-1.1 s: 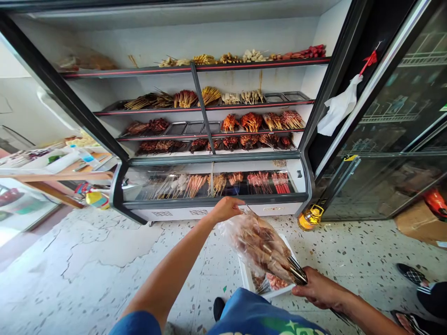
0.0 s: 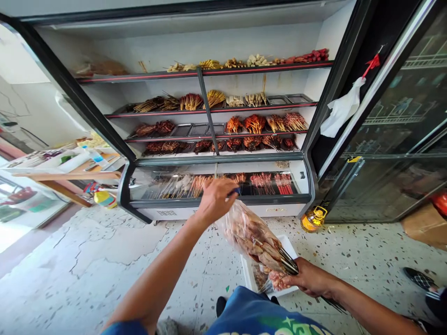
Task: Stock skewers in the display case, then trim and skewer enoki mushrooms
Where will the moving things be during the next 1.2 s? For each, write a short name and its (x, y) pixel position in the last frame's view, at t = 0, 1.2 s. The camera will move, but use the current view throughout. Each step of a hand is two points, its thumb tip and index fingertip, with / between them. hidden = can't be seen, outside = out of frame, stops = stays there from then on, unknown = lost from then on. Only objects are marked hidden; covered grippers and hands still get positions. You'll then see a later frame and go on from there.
bunch of pale raw meat on metal skewers: (264, 246) (220, 246)
clear plastic bag: (244, 228) (193, 215)
left hand: (239, 197)/(241, 192) (232, 235)/(228, 239)
right hand: (277, 280)/(279, 274) (239, 265)/(239, 261)

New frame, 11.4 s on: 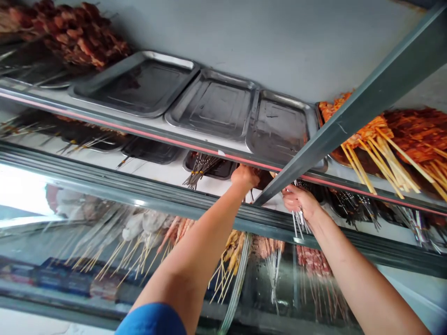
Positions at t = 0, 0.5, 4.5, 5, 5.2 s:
bunch of pale raw meat on metal skewers: (293, 189) (294, 193) (276, 192) (270, 188) (268, 184)
left hand: (258, 181)/(255, 181) (260, 171)/(252, 173) (268, 159)/(274, 160) (265, 167)/(267, 174) (263, 172)/(259, 183)
right hand: (283, 183)/(290, 192) (292, 185)/(293, 193) (280, 219)/(280, 229) (260, 180)/(269, 186) unknown

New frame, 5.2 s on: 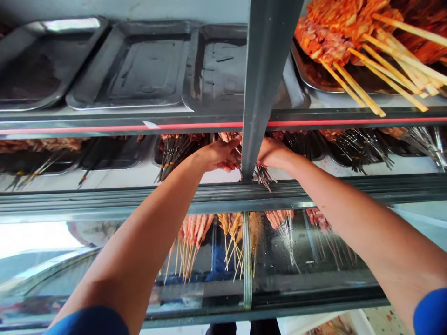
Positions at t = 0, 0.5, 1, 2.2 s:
bunch of pale raw meat on metal skewers: (250, 154) (261, 157) stops
left hand: (241, 141)/(239, 156) (269, 196)/(271, 209) (267, 182)/(272, 188) (262, 187)/(266, 191)

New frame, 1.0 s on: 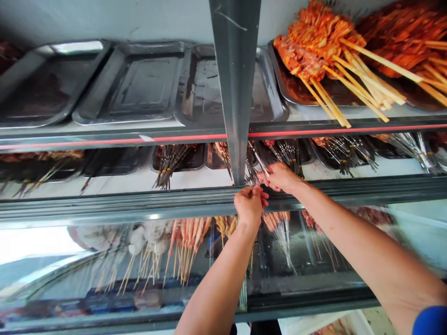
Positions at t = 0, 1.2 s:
right hand: (255, 175)/(260, 180) (265, 182)/(267, 189)

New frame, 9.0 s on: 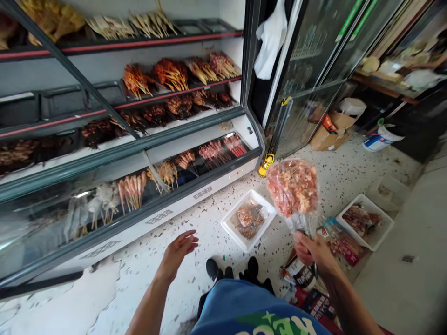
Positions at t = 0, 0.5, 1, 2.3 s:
plastic-wrapped bundle of red marbled meat skewers: (293, 191) (264, 194) (254, 184) (251, 181)
left hand: (195, 234)/(196, 230) (246, 210)/(241, 200) (242, 215)/(241, 216) (248, 220)/(252, 225)
right hand: (296, 232)/(305, 247) (271, 237)/(280, 244) (264, 234)/(273, 239) (261, 218)/(264, 230)

